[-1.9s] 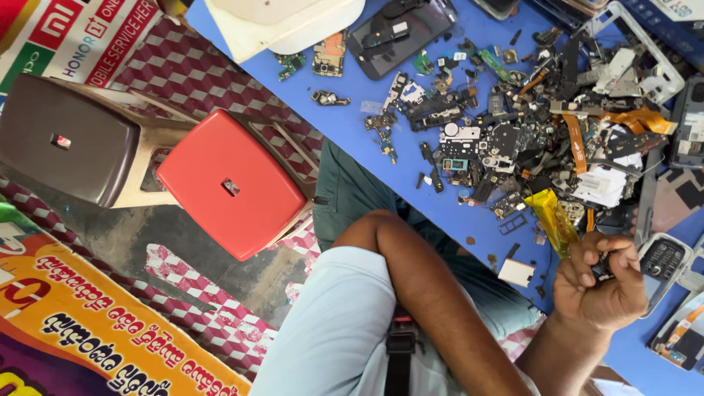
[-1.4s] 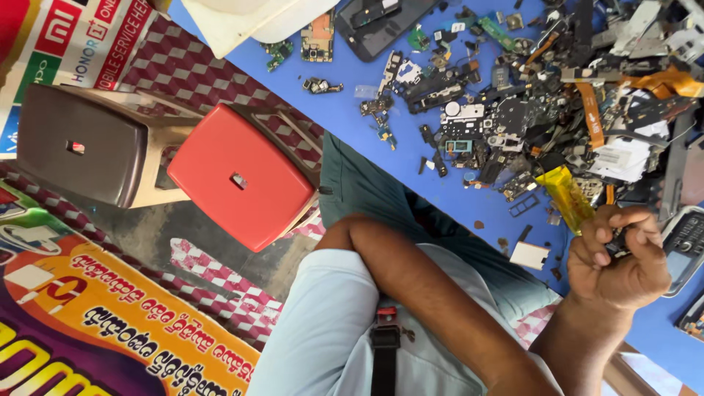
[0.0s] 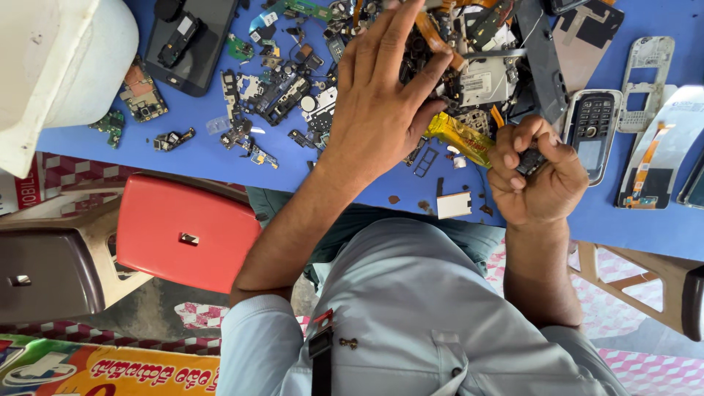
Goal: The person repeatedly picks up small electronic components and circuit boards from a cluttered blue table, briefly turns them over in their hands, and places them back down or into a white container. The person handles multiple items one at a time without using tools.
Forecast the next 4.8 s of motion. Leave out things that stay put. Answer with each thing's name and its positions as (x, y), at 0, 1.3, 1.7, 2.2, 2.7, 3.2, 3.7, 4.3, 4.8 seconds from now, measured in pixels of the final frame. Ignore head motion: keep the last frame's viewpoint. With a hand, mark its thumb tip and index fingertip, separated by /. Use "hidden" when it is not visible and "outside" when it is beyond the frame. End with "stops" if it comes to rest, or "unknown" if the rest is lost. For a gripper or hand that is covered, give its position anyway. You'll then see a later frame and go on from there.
bunch of small black phone components: (529, 162) (482, 167) (499, 173) (526, 160) (480, 161) (513, 158) (536, 154) (526, 159) (523, 160)
long orange flex cable: (433, 35) (433, 35) (433, 35) (433, 35) (433, 35) (433, 35) (433, 35) (392, 41) (392, 40)
left hand: (440, 107)/(446, 64) (452, 151)/(456, 137) (454, 137)/(446, 125) (429, 101)/(431, 86) (439, 129)/(441, 129) (454, 146)/(448, 147) (425, 114)/(426, 85) (397, 114)/(384, 91) (421, 73)/(444, 48)
right hand: (554, 136)/(527, 152) (496, 140)/(473, 142) (508, 142)/(490, 153) (545, 136)/(520, 147) (482, 132)/(468, 134) (519, 134)/(507, 136) (561, 123)/(539, 145) (544, 131)/(528, 149) (540, 132)/(524, 146)

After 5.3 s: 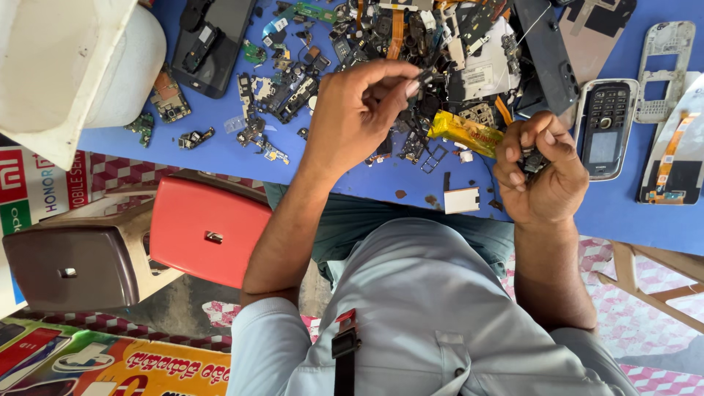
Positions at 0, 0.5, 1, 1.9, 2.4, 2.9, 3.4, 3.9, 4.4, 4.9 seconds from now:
bunch of small black phone components: (532, 162) (533, 161) (551, 151) (556, 146) stops
small narrow dark circuit board: (424, 79) (296, 103) (138, 139) (127, 133) (124, 130) (137, 125) (137, 122) (104, 137) (102, 126) (94, 133)
small green circuit board: (141, 129) (141, 129) (141, 129) (141, 129) (141, 129) (141, 129) (133, 109) (101, 127) (96, 122) (96, 122)
left hand: (413, 87)/(416, 70) (294, 115)/(279, 95) (146, 148)/(130, 145) (134, 136)/(114, 131) (133, 123)/(116, 122) (155, 119)/(116, 117) (152, 116)/(129, 102) (113, 119)/(98, 115) (59, 125)/(58, 114) (105, 143)/(89, 136)
right hand: (548, 133)/(533, 147) (552, 136)/(536, 151) (567, 127)/(552, 148) (572, 121)/(555, 141) stops

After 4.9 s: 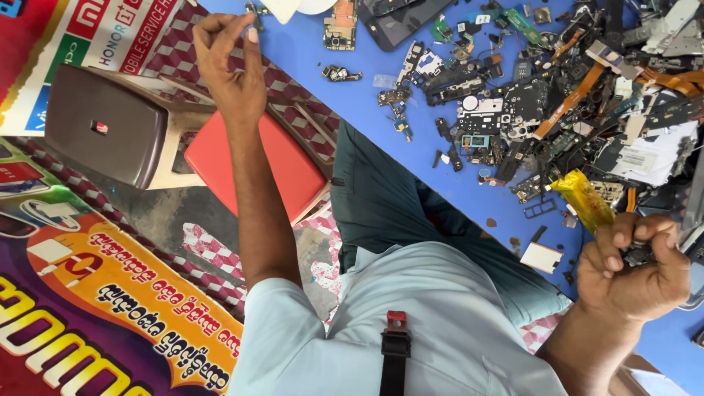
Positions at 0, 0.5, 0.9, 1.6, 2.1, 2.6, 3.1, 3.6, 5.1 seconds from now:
irregular blue circuit board: (397, 111) (397, 111) (401, 107) (408, 98) (408, 106) (396, 119) (363, 99) (337, 43) (333, 57)
left hand: (255, 30)/(250, 15) (385, 121)/(384, 89) (386, 109)/(384, 92) (390, 108)/(402, 87) (404, 116)/(396, 110) (391, 120)/(395, 125) (351, 105)/(350, 103) (337, 47)/(322, 44) (322, 74)/(318, 61)

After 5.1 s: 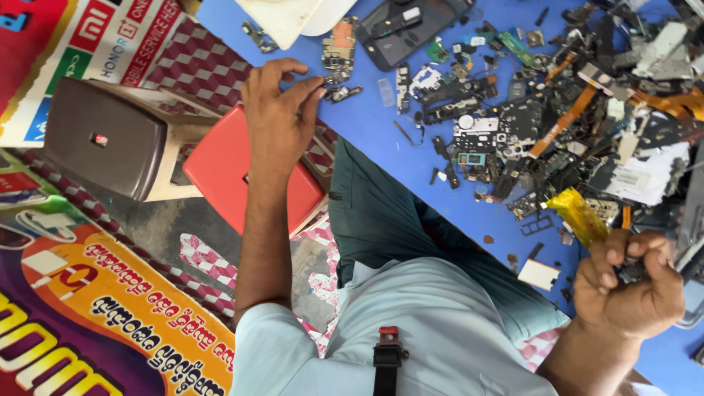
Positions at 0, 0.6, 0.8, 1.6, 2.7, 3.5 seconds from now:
bunch of small black phone components: (631, 271) (633, 276) (633, 276) (635, 272) (622, 289) (626, 277)
irregular blue circuit board: (333, 77) (290, 47) (295, 51) stops
thin metallic circuit strip: hidden hidden hidden hidden (481, 159) (321, 70)
left hand: (322, 93)/(319, 81) (286, 64)/(278, 49) (302, 67)/(288, 48) (511, 183)/(513, 170) (469, 169)/(477, 147) (310, 80)/(305, 70)
right hand: (662, 255)/(638, 264) (666, 261)/(639, 270) (664, 261)/(639, 270) (663, 261)/(640, 269) (667, 291)/(625, 285) (664, 272)/(625, 272)

